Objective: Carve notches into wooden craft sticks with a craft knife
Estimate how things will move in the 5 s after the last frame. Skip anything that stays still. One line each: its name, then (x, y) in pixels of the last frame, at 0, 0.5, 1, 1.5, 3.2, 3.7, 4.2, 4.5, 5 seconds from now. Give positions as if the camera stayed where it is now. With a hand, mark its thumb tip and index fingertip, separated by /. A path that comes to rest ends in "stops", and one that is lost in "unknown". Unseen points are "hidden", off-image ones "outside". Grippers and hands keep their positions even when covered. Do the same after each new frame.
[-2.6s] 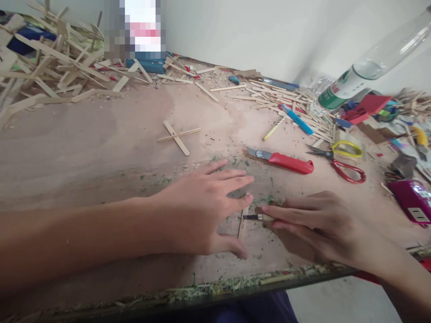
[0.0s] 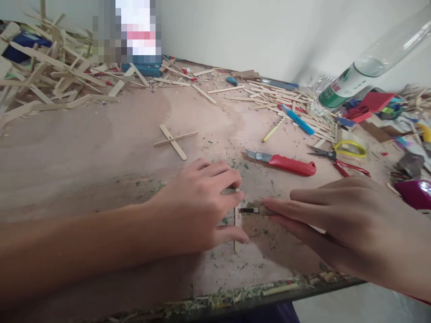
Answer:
wooden-handled carving knife: hidden hidden (259, 211) (265, 212) hidden hidden hidden (264, 222) (264, 224)
left hand: (250, 236)/(237, 201) (246, 233)/(234, 196) (248, 239)/(232, 197) (247, 215)/(240, 196) (247, 240)/(251, 198) (246, 240)/(250, 199) (243, 240)/(252, 203) (248, 241)/(252, 203) (250, 241)/(252, 202)

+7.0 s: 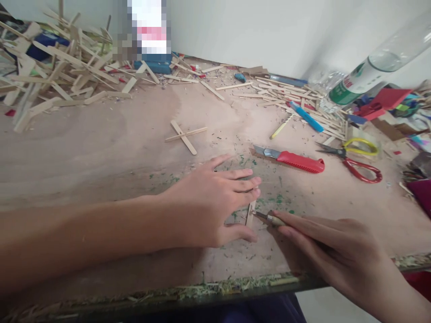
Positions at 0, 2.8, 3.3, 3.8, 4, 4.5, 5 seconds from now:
wooden-handled carving knife: (276, 221) (277, 212) stops
right hand: (287, 231)/(270, 217) (290, 222)/(276, 218) (294, 219)/(285, 220) unknown

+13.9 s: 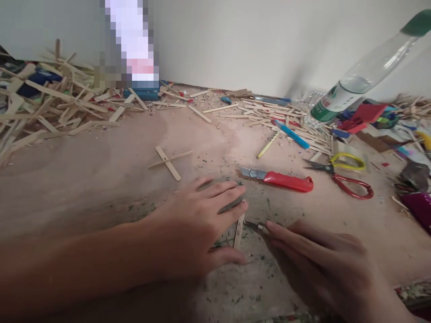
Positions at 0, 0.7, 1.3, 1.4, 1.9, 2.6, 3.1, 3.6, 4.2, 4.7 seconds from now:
notched wooden craft stick: (239, 230) (238, 230) (238, 229) (238, 230) (238, 228) (238, 229) (239, 229) (238, 232) (239, 221) (241, 222)
wooden-handled carving knife: (265, 231) (262, 228) (261, 228) (262, 228) (264, 229) (260, 237) (257, 235) (264, 236) (305, 215) (344, 171)
left hand: (249, 260)/(246, 207) (244, 256)/(244, 205) (246, 257)/(244, 207) (246, 257)/(243, 207) (245, 256)/(244, 205) (246, 257)/(245, 207) (245, 257)/(245, 206) (244, 260)/(246, 209) (240, 241)/(227, 233) (228, 210)/(225, 219)
right hand: (277, 243)/(261, 227) (295, 240)/(262, 228) (277, 241)/(261, 224) unknown

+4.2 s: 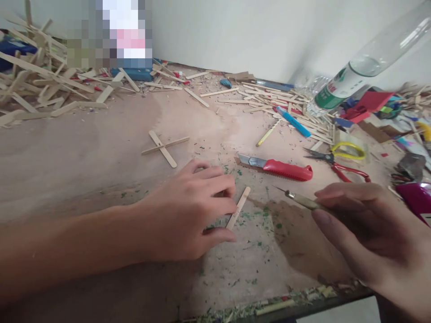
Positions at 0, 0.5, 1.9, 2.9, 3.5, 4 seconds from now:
notched wooden craft stick: (238, 208) (241, 209) (243, 197) stops
wooden-handled carving knife: (307, 203) (362, 151) (260, 199) (251, 198) (245, 203) (243, 202)
left hand: (239, 227)/(226, 220) (227, 197)/(224, 206) (232, 195)/(225, 200) (233, 196)/(224, 198) (231, 196)/(223, 199) (224, 197)/(224, 200)
right hand: (315, 206)/(316, 198) (335, 135)/(321, 167) unknown

